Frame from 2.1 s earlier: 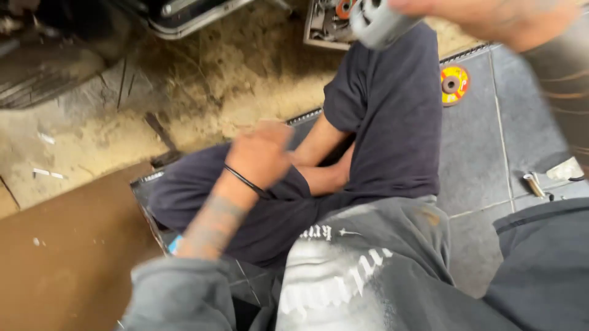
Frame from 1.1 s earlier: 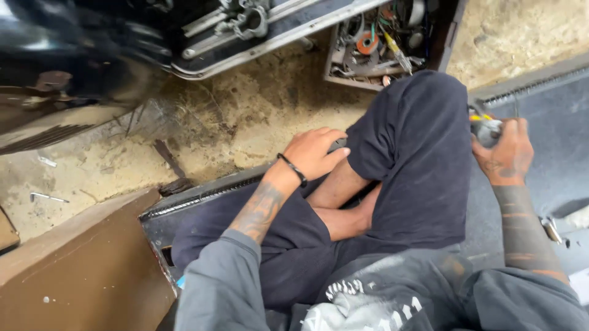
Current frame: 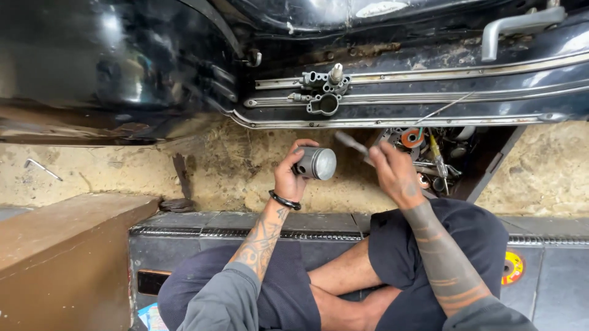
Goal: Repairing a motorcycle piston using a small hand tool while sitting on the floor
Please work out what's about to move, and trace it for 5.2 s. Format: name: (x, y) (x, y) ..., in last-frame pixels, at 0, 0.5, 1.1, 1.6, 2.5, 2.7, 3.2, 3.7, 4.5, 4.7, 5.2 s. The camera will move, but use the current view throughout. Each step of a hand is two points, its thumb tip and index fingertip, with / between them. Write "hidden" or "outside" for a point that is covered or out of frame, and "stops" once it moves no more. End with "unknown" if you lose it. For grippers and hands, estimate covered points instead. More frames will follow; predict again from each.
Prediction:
grey metal piston: (316, 163) (303, 163) (310, 161) (309, 163) (308, 161) (310, 163) (314, 181) (312, 179) (315, 162) (311, 161) (309, 157)
small grey brush: (361, 149) (343, 156) (343, 160) (341, 164) (348, 154) (352, 151) (354, 161) (353, 168) (350, 152) stops
left hand: (301, 150)/(315, 140) (288, 153)/(304, 144) (297, 148)/(309, 145) (297, 147)/(309, 145) (295, 159)/(306, 143) (298, 162)/(309, 147) (309, 160)/(323, 161) (305, 157)/(318, 160) (304, 151)/(309, 148) (304, 154)/(312, 138) (314, 160)/(305, 133)
right hand: (371, 157)/(373, 166) (350, 160)/(353, 173) (352, 152)/(358, 166) (351, 148)/(352, 167) (354, 147)/(357, 161) (355, 142)/(360, 154) (352, 145)/(360, 152) (351, 149)/(361, 153) (357, 154)/(357, 165) (356, 150)/(359, 162) (354, 148)/(360, 155)

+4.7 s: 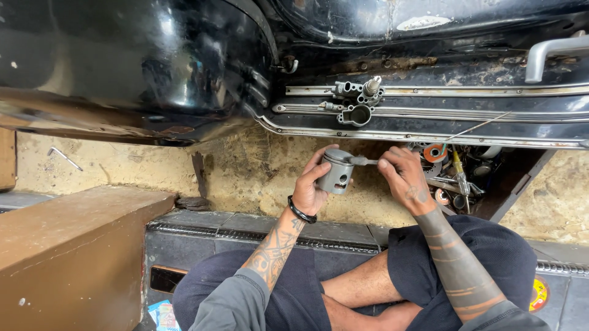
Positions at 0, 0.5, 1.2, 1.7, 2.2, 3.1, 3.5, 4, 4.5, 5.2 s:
left hand: (329, 163)/(337, 147) (339, 170)/(330, 142) (345, 174)/(329, 143) (347, 180)/(327, 144) (339, 175)/(318, 141) (340, 174)/(321, 140) (334, 173)/(328, 143) (332, 173)/(336, 143) (338, 176)/(332, 145) (330, 165)/(327, 142)
right hand: (381, 162)/(383, 174) (379, 160)/(384, 167) (378, 161)/(384, 162) (376, 161)/(383, 163) (368, 163)/(377, 167) (375, 157)/(389, 181) (374, 158)/(380, 169) (376, 159)/(380, 169) (375, 159)/(381, 165) (376, 158)/(380, 162)

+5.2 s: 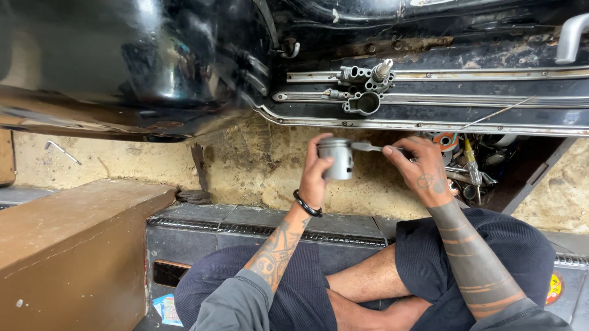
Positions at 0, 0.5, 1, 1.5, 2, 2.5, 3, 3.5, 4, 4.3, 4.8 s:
grey metal piston: (336, 158) (326, 154) (312, 149) (318, 150) (318, 151) (320, 155) (315, 152) (325, 156) (326, 162) stops
small grey brush: (379, 149) (359, 163) (350, 169) (353, 170) (353, 167) (356, 168) (395, 159) (354, 171) (363, 167) (370, 159) (372, 153)
left hand: (334, 159)/(331, 133) (315, 153)/(317, 132) (306, 152)/(303, 127) (312, 151)/(309, 124) (310, 155)/(307, 126) (313, 160)/(312, 130) (310, 157)/(308, 124) (317, 159)/(316, 126) (317, 151)/(327, 131) (322, 152)/(334, 135) (325, 156)/(331, 135)
right hand: (383, 150)/(388, 154) (370, 168)/(365, 168) (360, 177)/(357, 173) (361, 179)/(357, 174) (366, 175)/(359, 172) (364, 182)/(361, 176) (393, 171)/(380, 168) (373, 175)/(361, 173) (375, 173)/(363, 179) (384, 160)/(378, 164) (383, 154)/(383, 153)

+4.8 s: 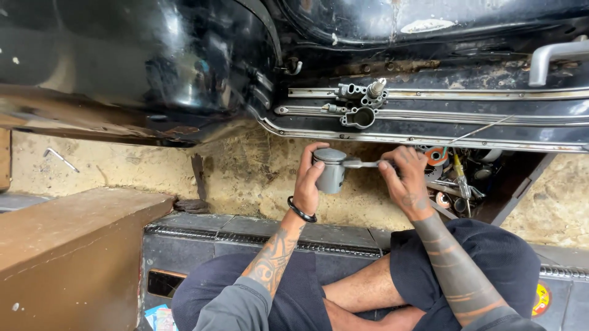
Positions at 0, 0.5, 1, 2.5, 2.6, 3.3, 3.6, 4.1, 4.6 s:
grey metal piston: (329, 170) (335, 165) (334, 165) (338, 171) (329, 165) (342, 173) (345, 174) (341, 175) (339, 181)
small grey brush: (369, 164) (373, 161) (376, 160) (371, 177) (372, 173) (381, 163) (379, 164) stops
left hand: (325, 165)/(330, 145) (345, 169)/(334, 138) (352, 176)/(330, 137) (351, 179)/(333, 146) (344, 176)/(323, 143) (351, 190)/(341, 155) (351, 191)/(346, 157) (346, 189)/(342, 153) (330, 176)/(344, 153)
right hand: (379, 165)/(379, 163) (382, 162)/(381, 163) (385, 160)/(384, 162) (379, 179)/(374, 181) (382, 175)/(377, 179) (391, 165)/(385, 174) (387, 165)/(382, 173) stops

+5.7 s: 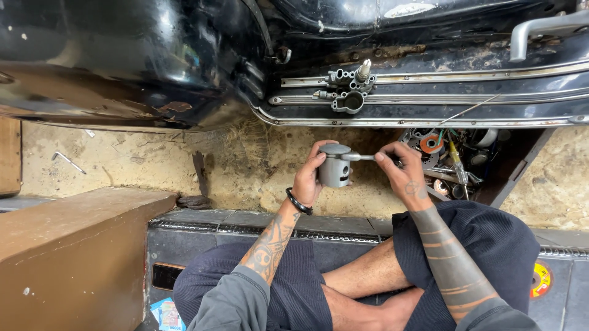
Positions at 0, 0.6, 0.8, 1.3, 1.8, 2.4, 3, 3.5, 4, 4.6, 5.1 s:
grey metal piston: (334, 165) (332, 157) (333, 158) (333, 161) (336, 158) (329, 153) (326, 153) (330, 154) (328, 157) (327, 161) (335, 167)
left hand: (326, 156)/(340, 140) (335, 160)/(330, 135) (340, 162)/(330, 132) (352, 169)/(333, 139) (346, 172)/(332, 135) (340, 165)/(320, 130) (336, 162)/(320, 128) (343, 165)/(318, 127) (332, 160)/(326, 134) (327, 159)/(332, 139) (334, 164)/(339, 142)

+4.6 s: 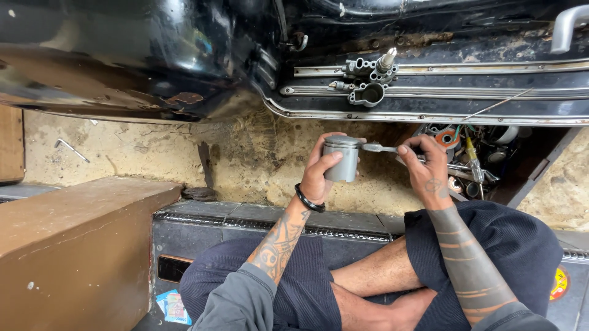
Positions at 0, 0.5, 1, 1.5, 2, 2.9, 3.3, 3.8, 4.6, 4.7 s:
left hand: (341, 156)/(346, 135) (348, 161)/(353, 138) (359, 165)/(345, 130) (362, 165)/(342, 129) (364, 164)/(345, 130) (357, 162)/(348, 132) (344, 161)/(346, 129) (335, 161)/(348, 132) (355, 160)/(348, 129) (355, 159)/(347, 128)

